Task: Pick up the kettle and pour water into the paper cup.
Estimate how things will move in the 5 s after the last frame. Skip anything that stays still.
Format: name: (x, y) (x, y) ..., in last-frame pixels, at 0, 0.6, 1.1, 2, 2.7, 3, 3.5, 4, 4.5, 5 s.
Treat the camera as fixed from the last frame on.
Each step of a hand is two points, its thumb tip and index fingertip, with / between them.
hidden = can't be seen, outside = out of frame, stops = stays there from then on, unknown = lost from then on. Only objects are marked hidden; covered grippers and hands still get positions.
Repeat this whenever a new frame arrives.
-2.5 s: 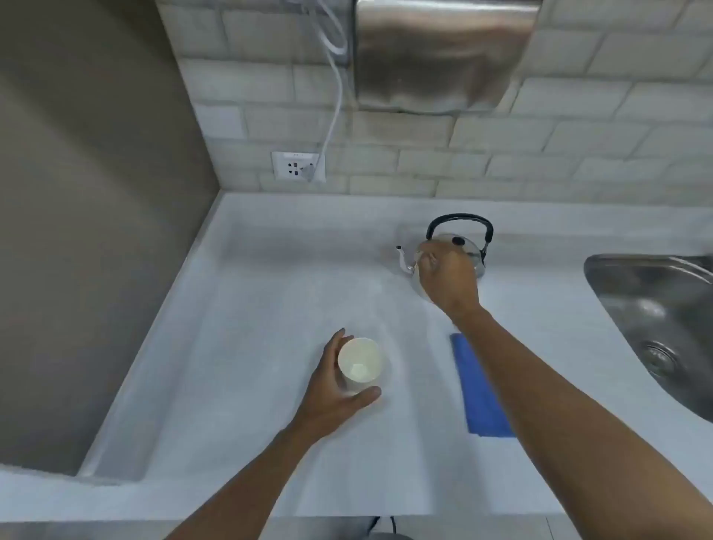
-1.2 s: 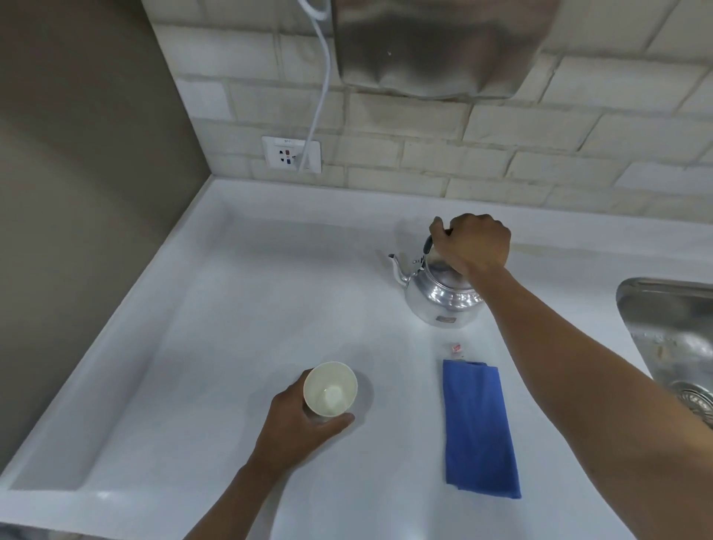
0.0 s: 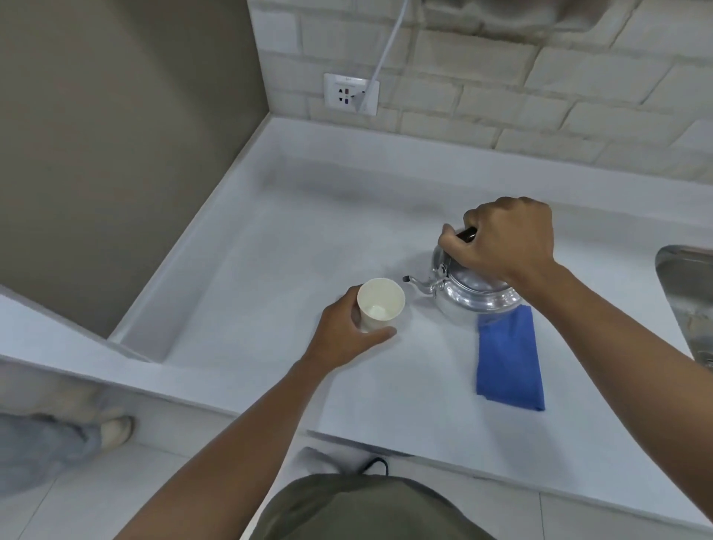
silver kettle with black handle: (476, 278) (473, 291) (476, 288) (477, 280) (474, 273) (474, 272) (474, 271) (475, 270) (476, 268) (475, 264)
right hand: (458, 226)/(491, 244) (446, 237)/(480, 256) (437, 237)/(473, 253) (424, 237)/(463, 250) (419, 227)/(461, 238) (420, 222)/(463, 235) (421, 223)/(463, 234) (421, 219)/(463, 231) (422, 220)/(463, 229) (421, 217)/(463, 224)

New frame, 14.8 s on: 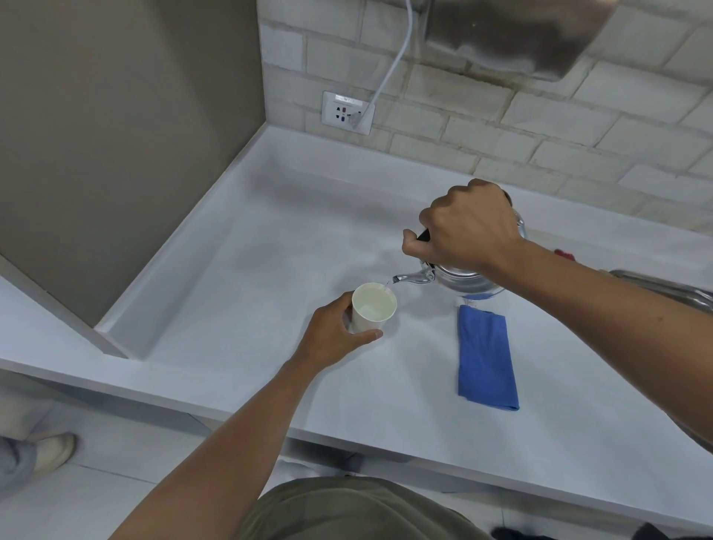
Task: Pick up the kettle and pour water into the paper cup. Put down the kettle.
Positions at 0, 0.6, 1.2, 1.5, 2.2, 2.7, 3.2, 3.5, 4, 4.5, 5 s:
silver kettle with black handle: (472, 264) (469, 267) (467, 270) (461, 276) (445, 256) (452, 242) (454, 249) (455, 251) (456, 248) stops
left hand: (381, 333)/(365, 296) (380, 333)/(366, 296) (382, 333)/(366, 296) (382, 333)/(366, 296) (382, 332)/(368, 297) (385, 332)/(370, 296) (384, 332)/(370, 297) (385, 332)/(370, 296) (383, 333)/(371, 296) (382, 336)/(370, 298) (343, 346)/(328, 313)
right hand: (420, 220)/(459, 231) (417, 223)/(456, 233) (419, 228)/(456, 237) (423, 223)/(461, 233) (451, 183)/(469, 210) (454, 178)/(472, 201) (458, 188)/(474, 212) (461, 187)/(475, 211) (461, 181)/(474, 208) (462, 250)/(461, 238) (468, 331)/(482, 323)

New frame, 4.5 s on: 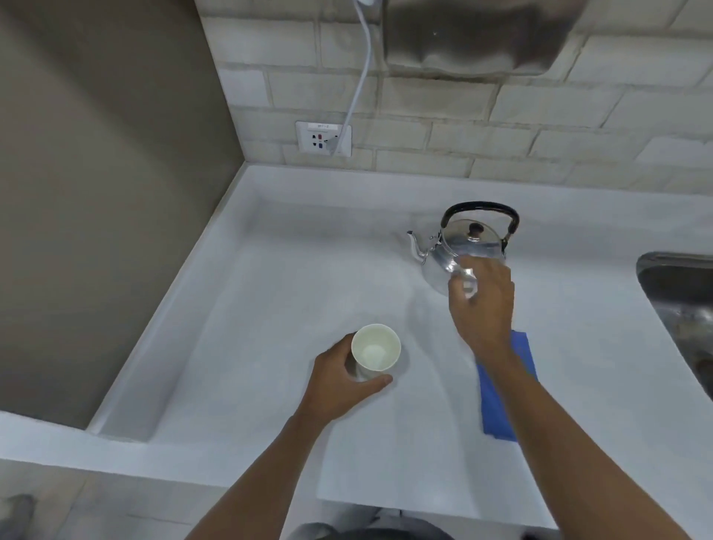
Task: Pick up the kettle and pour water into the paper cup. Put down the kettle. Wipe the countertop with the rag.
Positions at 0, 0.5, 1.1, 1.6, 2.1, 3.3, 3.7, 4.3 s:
folded blue rag: (507, 385) (511, 384) (496, 421) (481, 431) (463, 446) (473, 437) (471, 415) (454, 394)
left hand: (390, 382)/(372, 340) (350, 397)/(332, 359) (339, 402)/(327, 363) stops
right hand: (463, 277)/(460, 262) (485, 359)/(501, 343) (469, 400)/(480, 369) (455, 411)/(466, 374) (432, 429)/(443, 388) (439, 424)/(450, 384) (433, 396)/(451, 365) (420, 381)/(430, 349)

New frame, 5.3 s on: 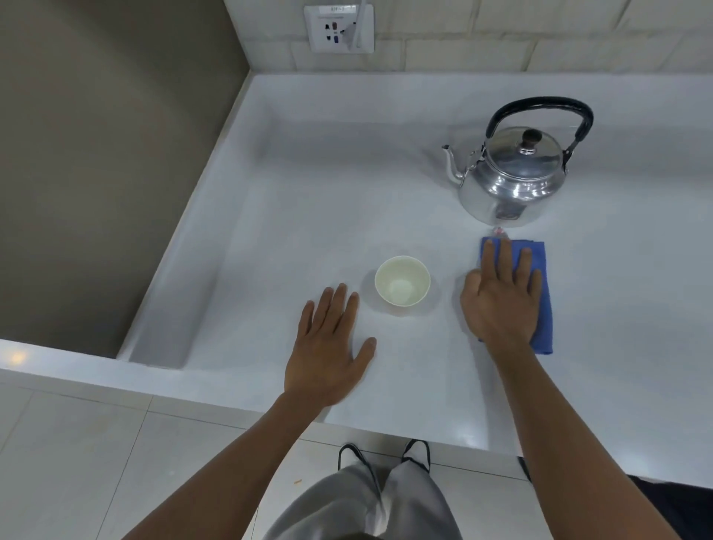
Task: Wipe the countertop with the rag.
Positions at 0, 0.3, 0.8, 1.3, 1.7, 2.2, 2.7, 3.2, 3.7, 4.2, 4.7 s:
folded blue rag: (516, 295) (497, 351) (425, 404) (456, 385) (434, 392) (366, 358) (360, 357) (344, 367) (306, 354) (285, 314) (320, 327)
left hand: (368, 337)/(351, 294) (358, 334)/(348, 296) (313, 331)/(310, 300) (311, 332)/(310, 299) (312, 331)/(311, 299) (299, 327)/(304, 301) (383, 338)/(345, 315) (362, 358)/(347, 321) (312, 343)/(301, 313) (300, 305)/(288, 278) (339, 321)/(331, 289)
right hand: (481, 276)/(493, 248) (465, 343)/(474, 303) (391, 397)/(400, 355) (423, 373)/(433, 333) (399, 384)/(403, 343) (325, 368)/(323, 333) (433, 346)/(424, 319) (412, 353)/(421, 323) (404, 353)/(420, 324) (396, 358)/(413, 325) (395, 357)/(413, 325)

